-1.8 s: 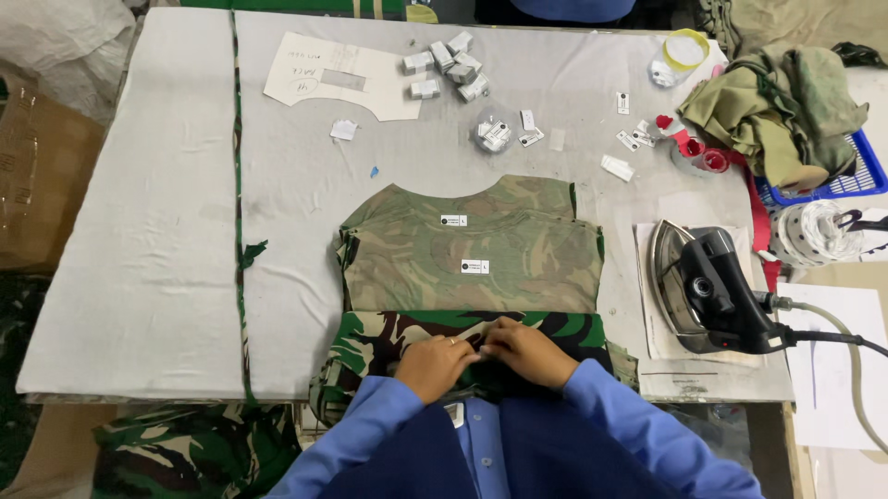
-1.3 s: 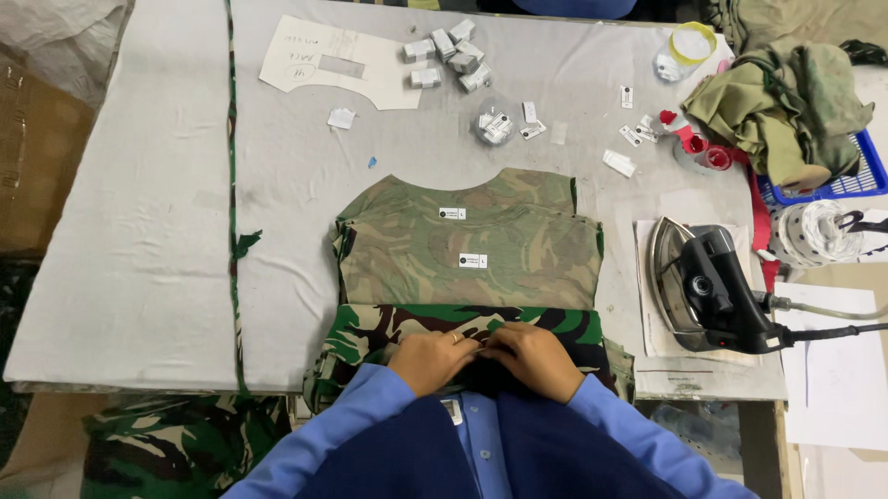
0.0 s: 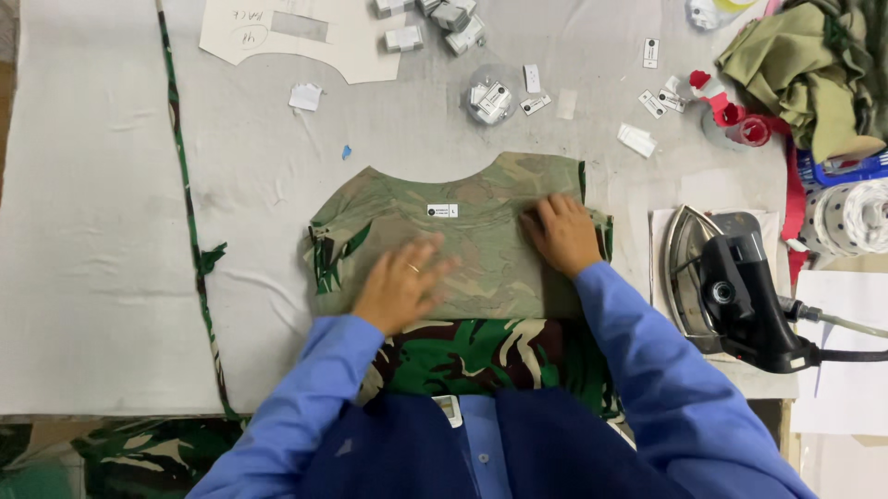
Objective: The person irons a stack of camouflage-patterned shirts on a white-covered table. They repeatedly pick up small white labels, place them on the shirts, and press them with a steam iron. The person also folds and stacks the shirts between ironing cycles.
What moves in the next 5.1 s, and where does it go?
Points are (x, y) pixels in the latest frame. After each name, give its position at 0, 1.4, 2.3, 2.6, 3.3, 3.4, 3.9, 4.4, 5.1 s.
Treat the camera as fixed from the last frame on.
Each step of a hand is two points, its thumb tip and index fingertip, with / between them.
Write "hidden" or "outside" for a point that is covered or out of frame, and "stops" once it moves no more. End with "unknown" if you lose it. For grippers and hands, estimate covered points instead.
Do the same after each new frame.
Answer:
black steam iron: (731, 292) (731, 292) (731, 292) (731, 292) (731, 292) (731, 292) (731, 292) (719, 285) (567, 260)
left hand: (454, 297)/(452, 262) (415, 254)/(401, 211) (443, 277)/(395, 235) (450, 275)/(390, 228) (450, 270)/(392, 223) (444, 261)/(391, 224) (448, 271)/(396, 224) (354, 225)/(334, 222) (348, 225)/(335, 223)
right hand: (526, 219)/(537, 211) (486, 113)/(498, 97) (472, 270)/(509, 260) (478, 269)/(516, 256) (477, 273)/(513, 256) (475, 271)/(513, 255) (475, 272)/(512, 258) (715, 241)/(749, 234) (545, 260)/(559, 224)

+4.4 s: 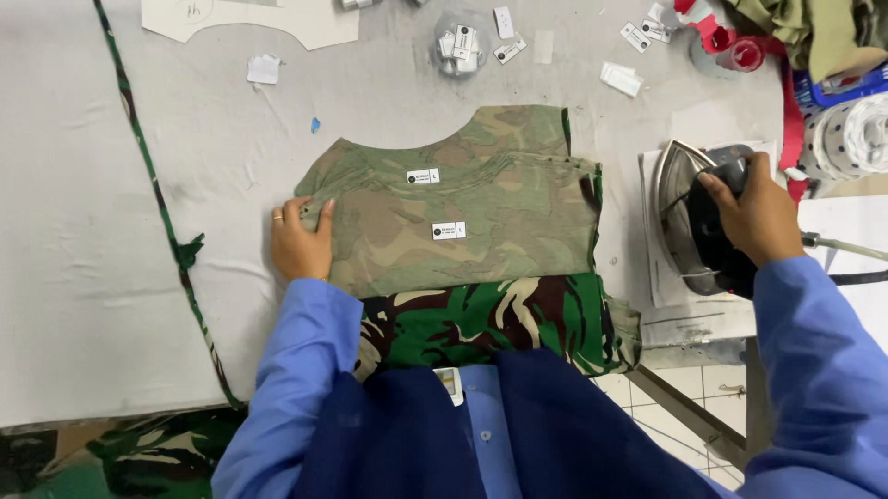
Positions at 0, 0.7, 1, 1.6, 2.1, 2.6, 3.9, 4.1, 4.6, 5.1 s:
black steam iron: (713, 225) (550, 216) (717, 231) (729, 234) stops
camouflage shirt panel: (479, 323) (479, 323) (479, 323) (458, 335) (463, 332) (451, 241) (439, 239) stops
left hand: (330, 203)/(309, 202) (323, 203)/(311, 203) (326, 206)/(299, 200) (461, 352)/(449, 343) (439, 339)/(438, 331) (361, 208)/(339, 204) (401, 225)/(383, 183) (396, 224)/(376, 181) (399, 223)/(380, 181) (521, 271)/(520, 229)
right hand: (706, 178)/(741, 167) (529, 217)/(541, 178) (711, 187)/(746, 200) (472, 341)/(481, 329) (509, 325)/(497, 310) (553, 191)/(557, 178) (509, 187)/(508, 188) (525, 171)/(529, 162) (456, 56)/(466, 35) (475, 62)/(469, 54)

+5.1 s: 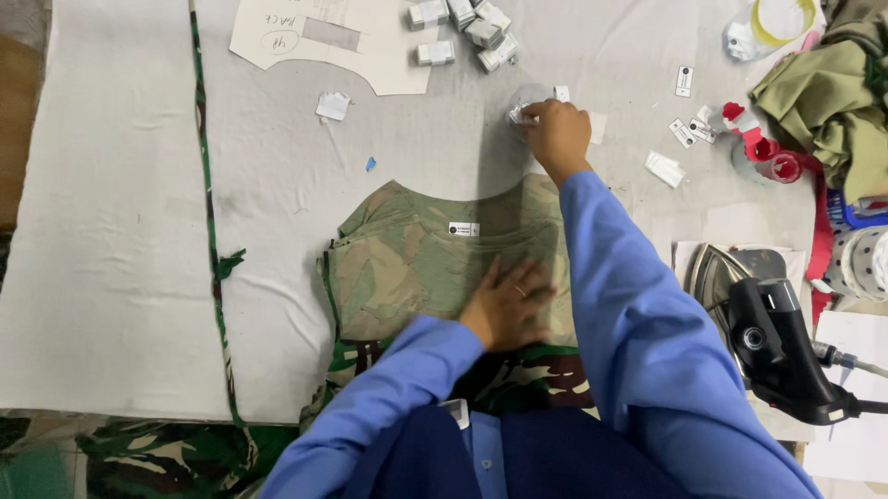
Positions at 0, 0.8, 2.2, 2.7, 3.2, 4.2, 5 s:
black steam iron: (762, 337) (762, 337) (762, 337) (762, 337) (724, 320) (746, 324) (758, 326)
small white label: (526, 116) (540, 121) (481, 279) stops
left hand: (549, 336)/(553, 294) (562, 355)/(568, 307) (466, 287)/(422, 238) (459, 280)/(421, 238) (367, 242)/(351, 231) (368, 264)/(356, 242) (453, 387)/(460, 373)
right hand: (530, 127)/(526, 118) (556, 122)/(555, 113) (494, 283)/(526, 279) (532, 284)/(557, 269) (698, 288)/(726, 269) (750, 279)/(776, 295) (527, 386)/(531, 365)

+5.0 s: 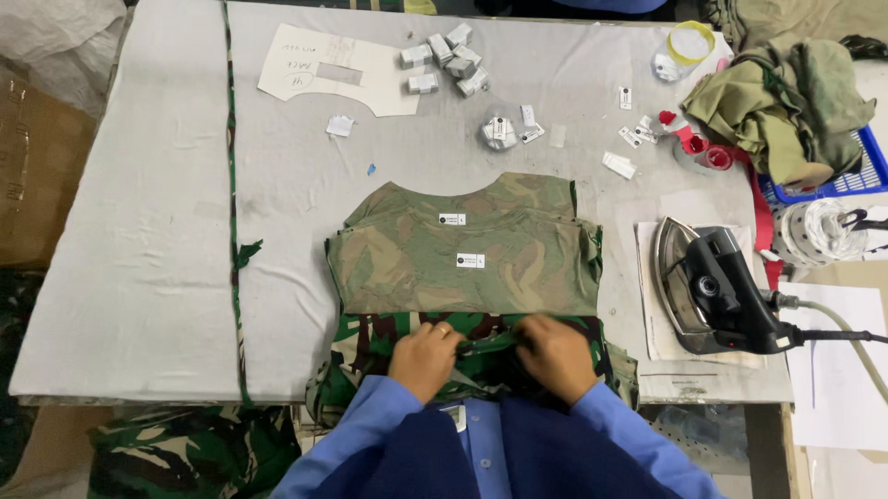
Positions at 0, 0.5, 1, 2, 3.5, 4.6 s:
black steam iron: (713, 288) (713, 288) (713, 288) (713, 288) (713, 288) (519, 247)
camouflage shirt panel: (479, 349) (476, 273) (479, 271) (461, 276) stops
small white label: hidden hidden hidden (510, 120) (479, 252) (462, 253)
left hand: (450, 355)/(457, 342) (387, 234)/(374, 232) (397, 216)/(389, 217) (426, 247)/(414, 212) (465, 264)/(424, 223) (373, 227)/(369, 221)
right hand: (518, 350)/(520, 330) (567, 237)/(570, 232) (567, 223)/(580, 225) (505, 138)/(510, 120) (494, 272)/(516, 253) (489, 254)/(500, 234)

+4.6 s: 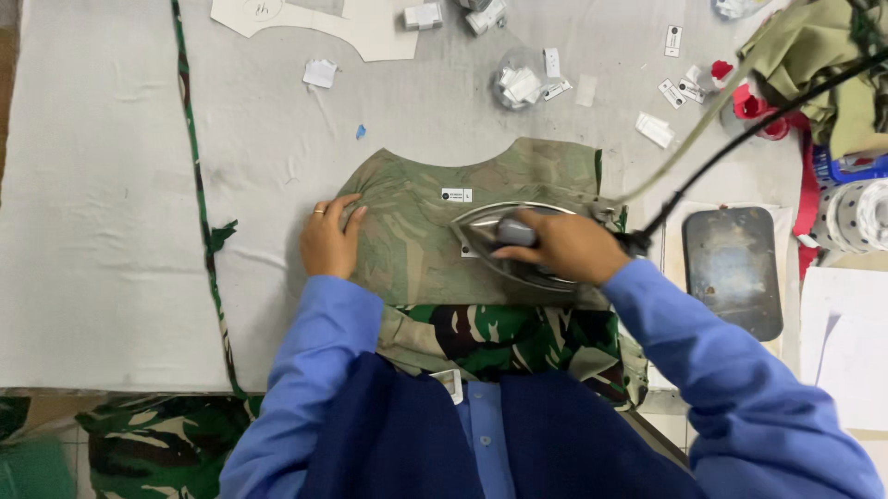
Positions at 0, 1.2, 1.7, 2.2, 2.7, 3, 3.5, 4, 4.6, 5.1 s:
black steam iron: (534, 245) (747, 284) stops
camouflage shirt panel: (488, 340) (471, 261) (481, 260) stops
small white label: hidden hidden hidden hidden hidden hidden (543, 74) (479, 272) (484, 251) (481, 250)
left hand: (362, 208)/(357, 199) (369, 264)/(360, 248) (384, 209)/(383, 201) (409, 199)/(395, 169) (415, 229)/(404, 186) (414, 227)/(402, 184) (412, 226)/(400, 184) (488, 276)/(478, 275) (467, 255)/(436, 225) (469, 257)/(419, 208)
right hand: (499, 256)/(512, 226) (587, 238)/(582, 227) (600, 215)/(602, 209) (598, 191)/(628, 168) (558, 119)/(574, 102) (532, 89)/(528, 89) (556, 70)/(555, 76) (491, 276)/(507, 265) (495, 254)/(500, 251) (494, 254)/(526, 244)

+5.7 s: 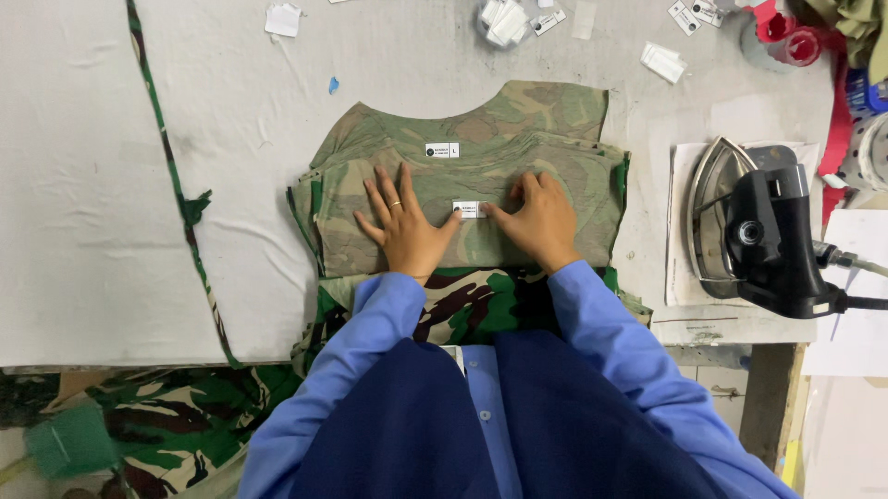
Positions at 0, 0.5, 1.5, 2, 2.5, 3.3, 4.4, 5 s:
camouflage shirt panel: (479, 305) (479, 305) (479, 305) (474, 317) (477, 312) (472, 221) (472, 217) (453, 215)
left hand: (459, 216)/(405, 168) (354, 177)/(330, 161) (363, 208)/(348, 191) (471, 296)/(466, 281) (449, 309)/(452, 308) (376, 185)/(359, 177) (464, 242)/(461, 196) (432, 203)/(419, 157)
right hand: (484, 210)/(517, 200) (756, 183)/(790, 196) (738, 176)/(769, 178) (492, 337)/(497, 325) (518, 308)/(514, 299) (580, 175)/(591, 174) (495, 244)/(490, 194) (497, 30)/outside

